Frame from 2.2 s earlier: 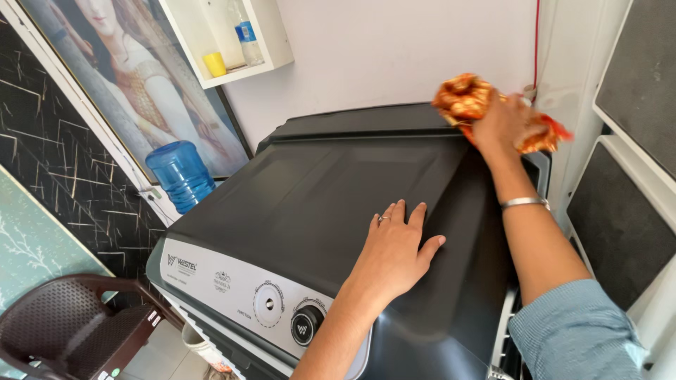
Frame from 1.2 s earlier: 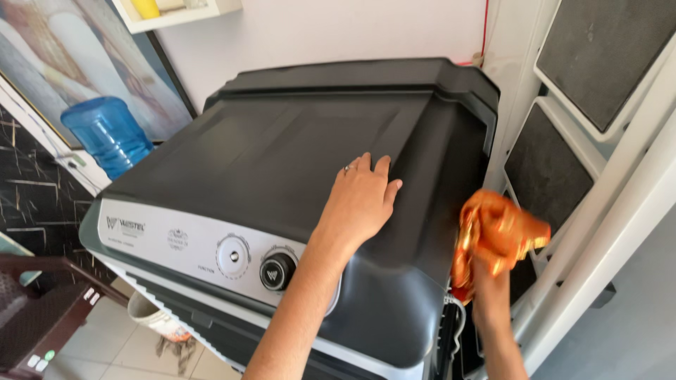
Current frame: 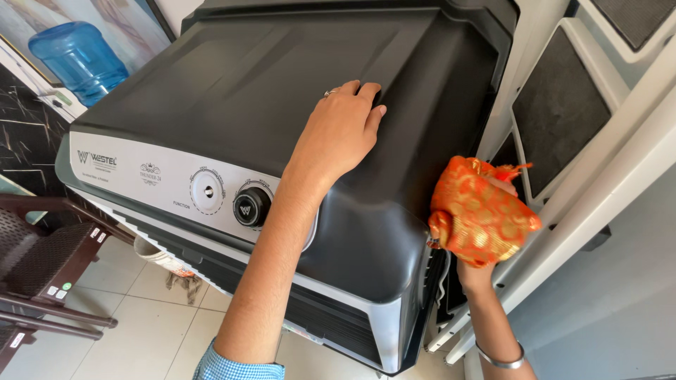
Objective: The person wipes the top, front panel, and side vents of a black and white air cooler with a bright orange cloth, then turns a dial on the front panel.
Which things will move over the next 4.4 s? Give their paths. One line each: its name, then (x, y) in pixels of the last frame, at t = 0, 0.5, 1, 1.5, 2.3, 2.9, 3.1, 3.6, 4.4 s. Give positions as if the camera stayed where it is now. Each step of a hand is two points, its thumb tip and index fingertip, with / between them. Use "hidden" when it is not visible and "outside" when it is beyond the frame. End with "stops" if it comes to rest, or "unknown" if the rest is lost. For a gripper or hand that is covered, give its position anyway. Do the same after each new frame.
orange and gold cloth: (480, 211) (466, 243) (438, 273) (479, 305) (462, 250) (452, 272) (444, 307) (498, 253) (478, 250)
right hand: (459, 232)/(467, 217) (458, 254)/(452, 242) (419, 265)/(451, 219) (489, 311)/(486, 296) (432, 251)/(449, 227) (429, 282)/(433, 267) (433, 316)/(434, 305) (478, 257)/(487, 245) (440, 255)/(450, 242)

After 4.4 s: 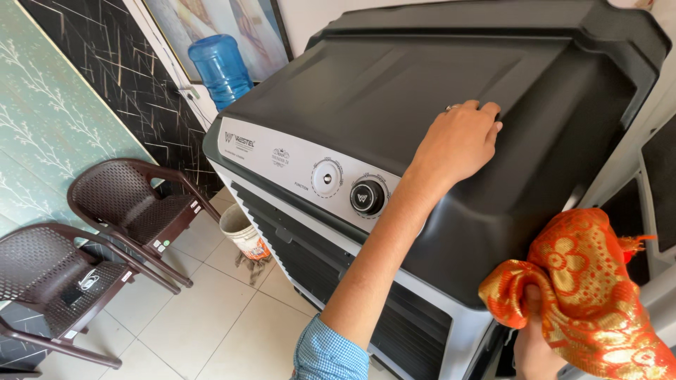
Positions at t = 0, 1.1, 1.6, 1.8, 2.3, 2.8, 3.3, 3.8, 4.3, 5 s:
orange and gold cloth: (581, 290) (513, 220) (560, 78) (580, 78) (510, 151) (567, 64) (495, 114) (431, 135) (458, 70) (362, 78)
left hand: (496, 123)/(490, 118) (486, 91)/(450, 29) (518, 93)/(468, 20) (539, 104)/(516, 26) (447, 108)/(408, 53) (466, 104)/(442, 89) (443, 114)/(431, 82) (359, 115)/(359, 108) (338, 125)/(348, 120) (326, 132)/(310, 114)
right hand: (533, 286)/(547, 276) (489, 272)/(510, 211) (556, 90)/(582, 67) (567, 102)/(593, 57) (520, 175)/(517, 112) (560, 90)/(577, 56) (497, 128)/(474, 101) (439, 134)/(425, 114) (432, 109)/(420, 80) (358, 91)/(356, 85)

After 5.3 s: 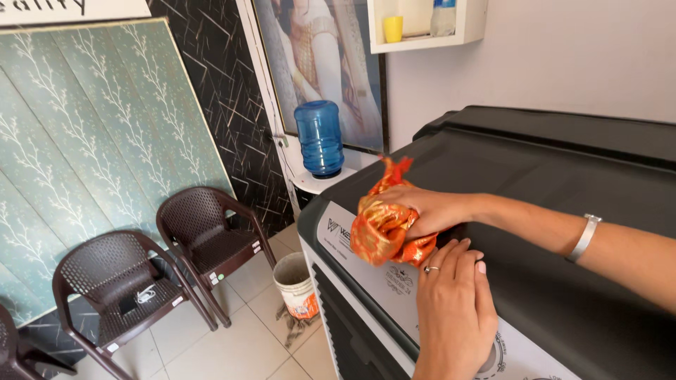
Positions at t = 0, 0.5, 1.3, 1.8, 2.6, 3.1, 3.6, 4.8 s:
orange and gold cloth: (389, 222) (519, 139) (458, 157) (378, 208) (461, 156) (440, 218) (512, 151) (450, 185)
left hand: (478, 265)/(476, 250) (475, 262)/(477, 249) (476, 261)/(476, 245) (478, 264)/(478, 246) (371, 191)/(378, 186) (366, 195)/(371, 183) (369, 194)/(381, 189) (470, 213)/(463, 188)
right hand: (397, 241)/(368, 218) (521, 149)/(519, 137) (469, 166)/(452, 159) (408, 224)/(373, 204) (468, 172)/(443, 150) (467, 181)/(432, 163) (526, 154)/(497, 135) (562, 157)/(560, 131)

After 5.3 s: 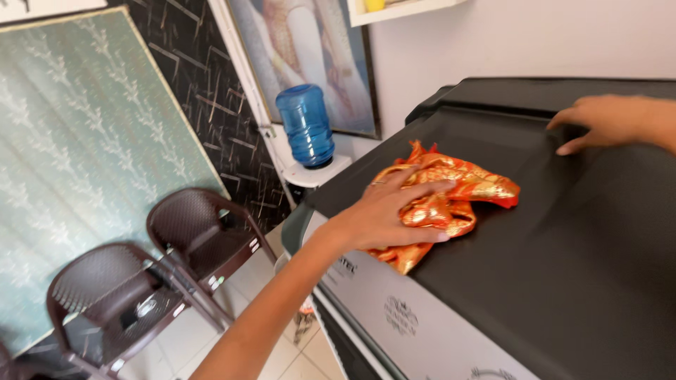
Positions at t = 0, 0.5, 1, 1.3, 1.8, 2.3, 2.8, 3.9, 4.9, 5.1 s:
orange and gold cloth: (435, 201) (467, 130) (427, 125) (481, 177) (464, 115) (412, 129) (362, 174) (366, 176) (430, 153) (431, 157)
left hand: (443, 240)/(451, 185) (462, 152)/(465, 120) (427, 132)/(423, 110) (465, 214)/(483, 175) (460, 126)/(461, 104) (411, 131)/(405, 122) (360, 176)/(361, 154) (368, 177)/(379, 156) (439, 154)/(461, 128) (440, 147)/(465, 127)
right hand: (563, 153)/(558, 127) (541, 146)/(547, 136) (542, 146)/(550, 140) (544, 146)/(545, 135) (549, 146)/(547, 136) (549, 145)/(552, 138) (561, 150)/(560, 145) (562, 139)/(564, 132) (518, 130)/(564, 128) (443, 96)/(497, 83)

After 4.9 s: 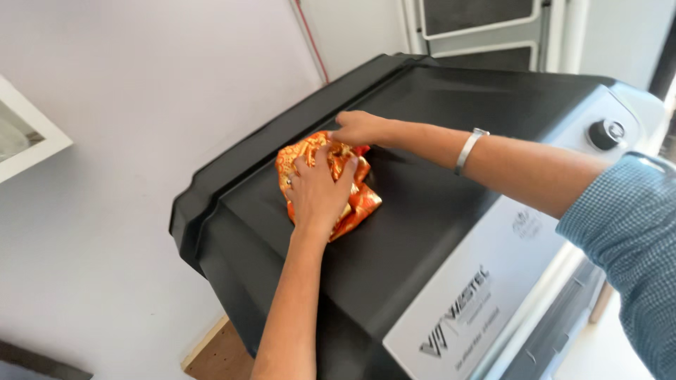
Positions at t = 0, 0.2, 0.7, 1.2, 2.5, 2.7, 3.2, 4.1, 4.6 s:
orange and gold cloth: (327, 182) (324, 189) (376, 212) (366, 197) (376, 178) (373, 183) (372, 176) (385, 231) (370, 187)
left hand: (355, 160)/(325, 144) (348, 156)/(320, 145) (317, 150)/(334, 146) (288, 129)/(279, 105) (383, 151)/(402, 127) (353, 135)/(378, 105) (322, 141)/(343, 75) (365, 156)/(382, 101) (404, 157)/(411, 114)
right hand: (328, 135)/(339, 122) (309, 118)/(333, 86) (320, 185)/(337, 148) (330, 207)/(338, 182) (356, 200)/(360, 161) (355, 205)/(362, 169) (362, 193)/(365, 167) (375, 247)/(381, 201) (366, 206)/(362, 177)

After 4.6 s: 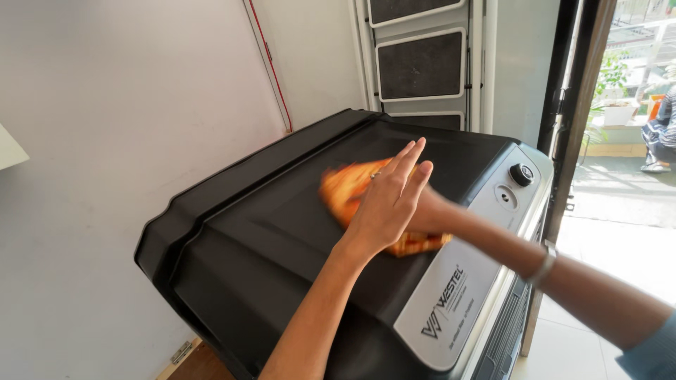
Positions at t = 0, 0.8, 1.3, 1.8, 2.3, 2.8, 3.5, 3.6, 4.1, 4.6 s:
orange and gold cloth: (375, 203) (431, 169) (409, 203) (394, 143) (228, 230) (328, 161) (443, 186) (449, 212) (238, 261) (268, 337)
left hand: (428, 165)/(420, 140) (423, 162)/(417, 146) (408, 167)/(404, 158) (388, 197)/(383, 189) (342, 145)/(328, 126) (357, 161)/(354, 153) (399, 156)/(402, 146) (421, 156)/(424, 149) (238, 304)/(246, 288) (224, 276)/(236, 264)
right hand: (373, 217)/(366, 195) (417, 187)/(413, 156) (419, 222)/(391, 196) (382, 153)/(379, 135) (283, 241)/(253, 218) (327, 176)/(314, 153) (436, 198)/(420, 175) (438, 227)/(422, 202) (236, 287)/(203, 270) (259, 366)/(228, 325)

